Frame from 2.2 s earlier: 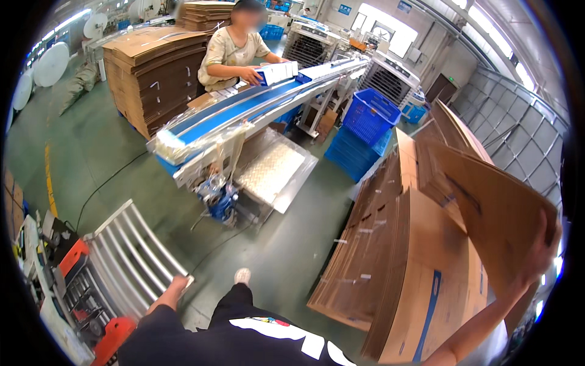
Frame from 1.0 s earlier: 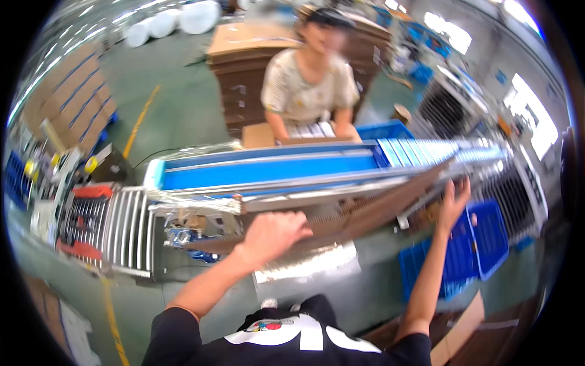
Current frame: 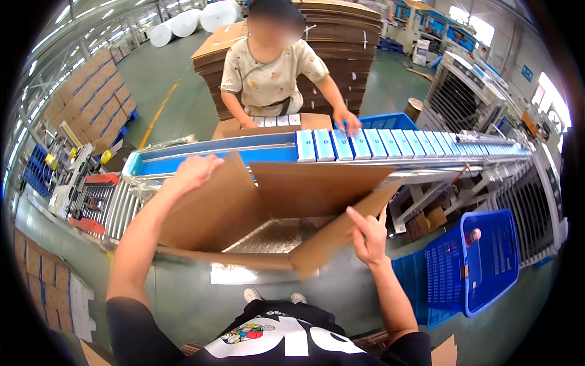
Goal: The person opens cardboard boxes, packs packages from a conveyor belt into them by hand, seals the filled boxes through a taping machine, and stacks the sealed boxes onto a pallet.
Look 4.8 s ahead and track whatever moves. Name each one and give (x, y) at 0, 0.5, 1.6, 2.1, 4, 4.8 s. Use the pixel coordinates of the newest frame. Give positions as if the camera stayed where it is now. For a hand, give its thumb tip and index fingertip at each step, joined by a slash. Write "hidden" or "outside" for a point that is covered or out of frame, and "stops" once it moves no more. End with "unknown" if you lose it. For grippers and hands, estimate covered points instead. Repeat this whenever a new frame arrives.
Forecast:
brown cardboard box: (274, 220) (267, 240) (262, 250) (233, 248) (248, 261) (279, 245)
left hand: (218, 163)/(214, 162) (175, 187)/(175, 191) (225, 155)/(221, 148) (210, 242)/(205, 227) (179, 251)/(180, 248) (207, 160)/(207, 159)
right hand: (357, 228)/(349, 213) (317, 240)/(333, 231) (327, 241)/(335, 225) (290, 228)/(290, 222) (350, 265)/(355, 272) (351, 162)/(352, 153)

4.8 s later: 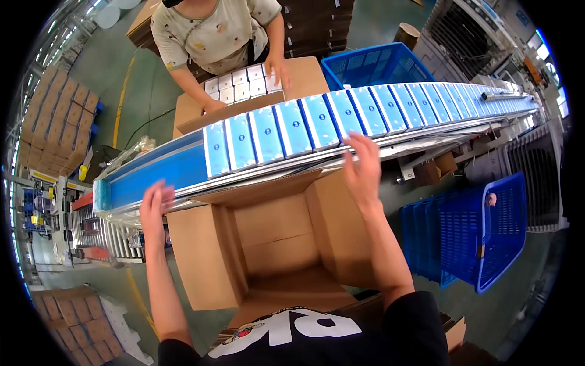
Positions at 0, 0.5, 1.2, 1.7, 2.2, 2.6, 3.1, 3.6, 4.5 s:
row of blue tissue packs: (268, 134) (237, 141) (286, 276) stops
row of blue tissue packs: (388, 108) (388, 108) (388, 108) (330, 121) (293, 129) (225, 137) (287, 258) (285, 252) (285, 252)
row of blue tissue packs: hidden hidden hidden (417, 107) (417, 107) (417, 107) (417, 107) (417, 107) (337, 117)
left hand: (160, 192)/(162, 182) (210, 148)/(202, 139) (271, 267)/(264, 271) (212, 169)/(227, 161) (255, 141)/(249, 135) (202, 148)/(187, 127) (273, 258)/(260, 248) (248, 263)/(248, 248) (226, 163)/(233, 153)
right hand: (349, 153)/(350, 141) (270, 137)/(291, 103) (304, 263)/(311, 255) (356, 118)/(368, 105) (334, 121)/(355, 102) (291, 121)/(341, 78) (304, 256)/(316, 237) (335, 225)/(333, 216) (390, 99)/(392, 99)

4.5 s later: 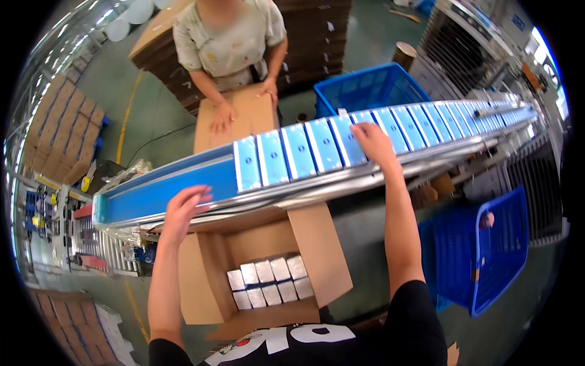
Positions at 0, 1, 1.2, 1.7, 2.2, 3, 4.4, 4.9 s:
row of blue tissue packs: (299, 152) (241, 269) (267, 267) (265, 261) (269, 262) (261, 259) stops
row of blue tissue packs: (416, 126) (416, 126) (416, 126) (416, 126) (416, 126) (270, 142) (253, 237) (254, 238)
left hand: (196, 197)/(204, 189) (222, 279)/(207, 264) (253, 265)/(233, 257) (259, 252)/(258, 248) (252, 255)/(248, 252) (191, 168)/(181, 150) (248, 293)/(245, 282) (266, 255)/(266, 242)
right hand: (351, 129)/(357, 128) (267, 264)/(284, 228) (279, 258)/(296, 243) (258, 249)/(265, 243) (311, 200)/(294, 192) (256, 150)/(291, 111) (279, 254)/(277, 239) (398, 94)/(383, 89)

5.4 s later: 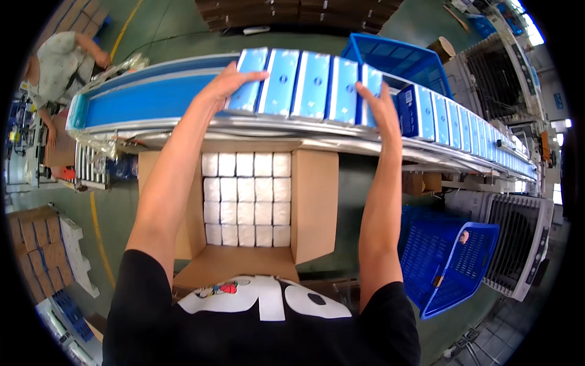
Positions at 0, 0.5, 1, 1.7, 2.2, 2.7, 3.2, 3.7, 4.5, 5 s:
row of blue tissue packs: (311, 86) (236, 243) (249, 241) (250, 253) stops
row of blue tissue packs: (439, 119) (439, 119) (439, 119) (352, 94) (256, 118) (255, 215) (249, 222) (253, 229) stops
row of blue tissue packs: hidden hidden hidden (455, 127) (455, 127) (455, 127) (432, 111) (376, 105) (256, 197) (270, 192)
left hand: (266, 74)/(256, 69) (209, 234)/(203, 215) (232, 228)/(234, 226) (281, 78)/(271, 72) (203, 136)/(177, 99) (246, 203)/(246, 200) (229, 210)/(225, 198) (277, 63)/(291, 69) (195, 197)/(170, 163) (257, 185)/(256, 174)
right hand: (358, 86)/(376, 82) (281, 239)/(295, 217) (295, 213)/(298, 200) (399, 98)/(412, 90) (335, 135)/(394, 86) (260, 195)/(274, 192) (452, 119)/(444, 109) (427, 107)/(430, 119) (304, 211)/(349, 178) (277, 187)/(287, 175)

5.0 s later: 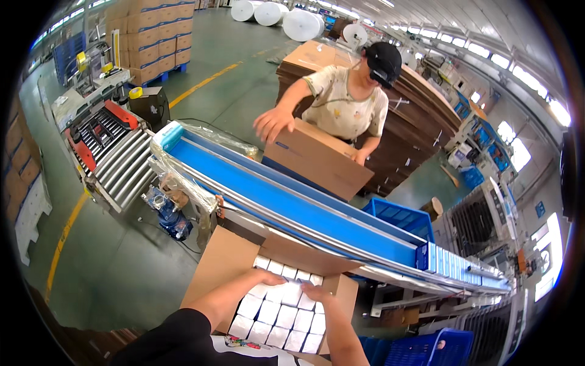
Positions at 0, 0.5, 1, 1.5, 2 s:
row of blue tissue packs: (289, 293) (286, 285) (284, 291) (307, 292) hidden
row of blue tissue packs: (441, 260) (441, 260) (441, 260) (353, 218) (307, 266)
left hand: (286, 283)/(281, 276) (290, 267)/(276, 263) (312, 291)/(299, 285) (355, 216)/(340, 212) (307, 272)/(285, 240)
right hand: (300, 288)/(305, 283) (307, 285)/(308, 286) (448, 252)/(447, 258) (390, 234)/(397, 233) (362, 290)/(386, 274)

